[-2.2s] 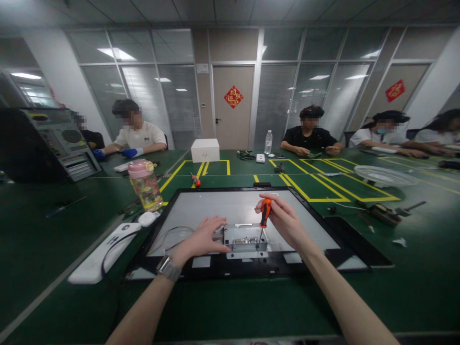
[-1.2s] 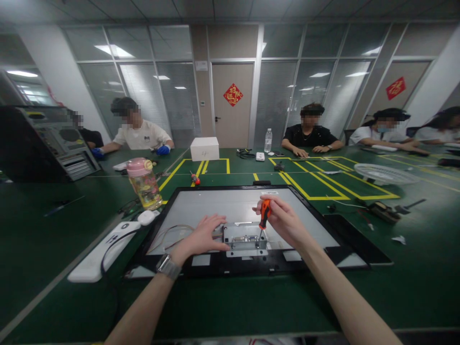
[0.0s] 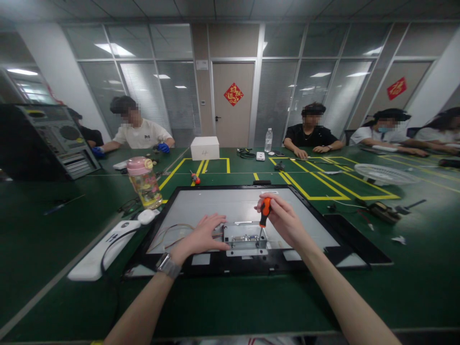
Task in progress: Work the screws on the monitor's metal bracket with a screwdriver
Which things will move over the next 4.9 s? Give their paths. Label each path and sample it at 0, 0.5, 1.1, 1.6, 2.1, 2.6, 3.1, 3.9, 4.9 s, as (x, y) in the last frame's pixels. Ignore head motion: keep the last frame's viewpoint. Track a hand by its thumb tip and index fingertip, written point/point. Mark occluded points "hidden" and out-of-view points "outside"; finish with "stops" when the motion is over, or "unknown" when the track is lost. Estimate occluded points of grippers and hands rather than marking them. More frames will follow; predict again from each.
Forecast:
orange and black screwdriver: (264, 217) (265, 218) (264, 217) (261, 215) (276, 210) stops
right hand: (270, 201)/(261, 198) (265, 207)/(263, 201) (268, 205)/(262, 196) (268, 202)/(269, 193) (283, 195)/(284, 198) (279, 200)/(280, 201) stops

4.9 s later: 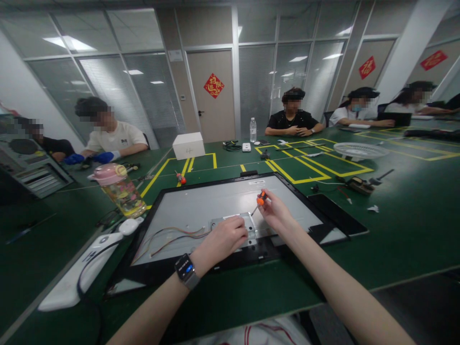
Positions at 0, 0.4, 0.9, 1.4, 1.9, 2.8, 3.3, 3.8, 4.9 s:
orange and black screwdriver: (259, 202) (259, 202) (256, 198) (241, 209) (237, 213) (219, 215) (223, 216) (226, 215) (221, 217)
left hand: (248, 236)/(245, 241) (247, 238)/(243, 242) (233, 224)/(234, 230) (213, 218)/(216, 218) (212, 216)/(216, 219) (214, 216)/(218, 222) (216, 217)/(219, 223) (217, 218)/(220, 226) (220, 240)/(220, 219)
right hand: (261, 189)/(264, 193) (261, 190)/(264, 193) (262, 188)/(265, 192) (246, 196)/(247, 187) (241, 201)/(242, 192) (216, 208)/(210, 198) (227, 202)/(218, 198) (229, 200)/(223, 197) (225, 203)/(216, 198)

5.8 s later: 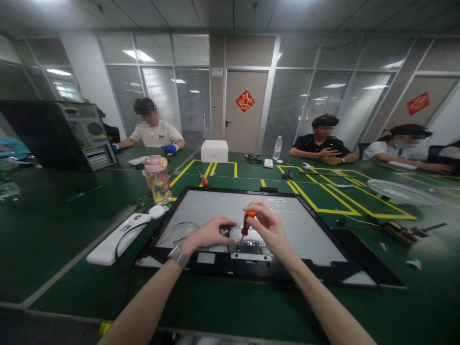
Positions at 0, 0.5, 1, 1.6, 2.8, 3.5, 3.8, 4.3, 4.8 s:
right hand: (249, 217)/(244, 211) (249, 215)/(247, 208) (251, 217)/(244, 213) (251, 216)/(247, 206) (248, 221)/(246, 207) (249, 222)/(244, 208) (251, 222)/(247, 207) (251, 220)/(247, 201) (250, 219)/(248, 205)

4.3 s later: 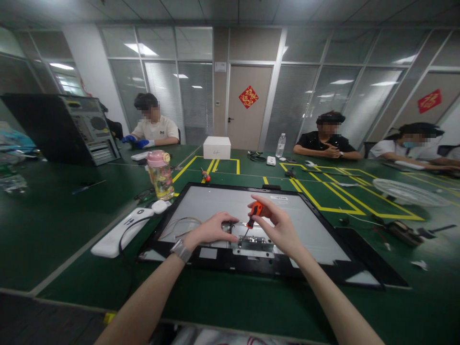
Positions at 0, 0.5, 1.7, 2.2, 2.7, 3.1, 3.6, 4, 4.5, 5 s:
right hand: (254, 216)/(251, 197) (253, 215)/(251, 202) (264, 207)/(256, 197) (266, 207)/(257, 194) (267, 206)/(257, 195) (263, 208)/(256, 195) (262, 209)/(255, 200) (261, 209)/(256, 200) (261, 209)/(255, 201) (259, 210)/(256, 206)

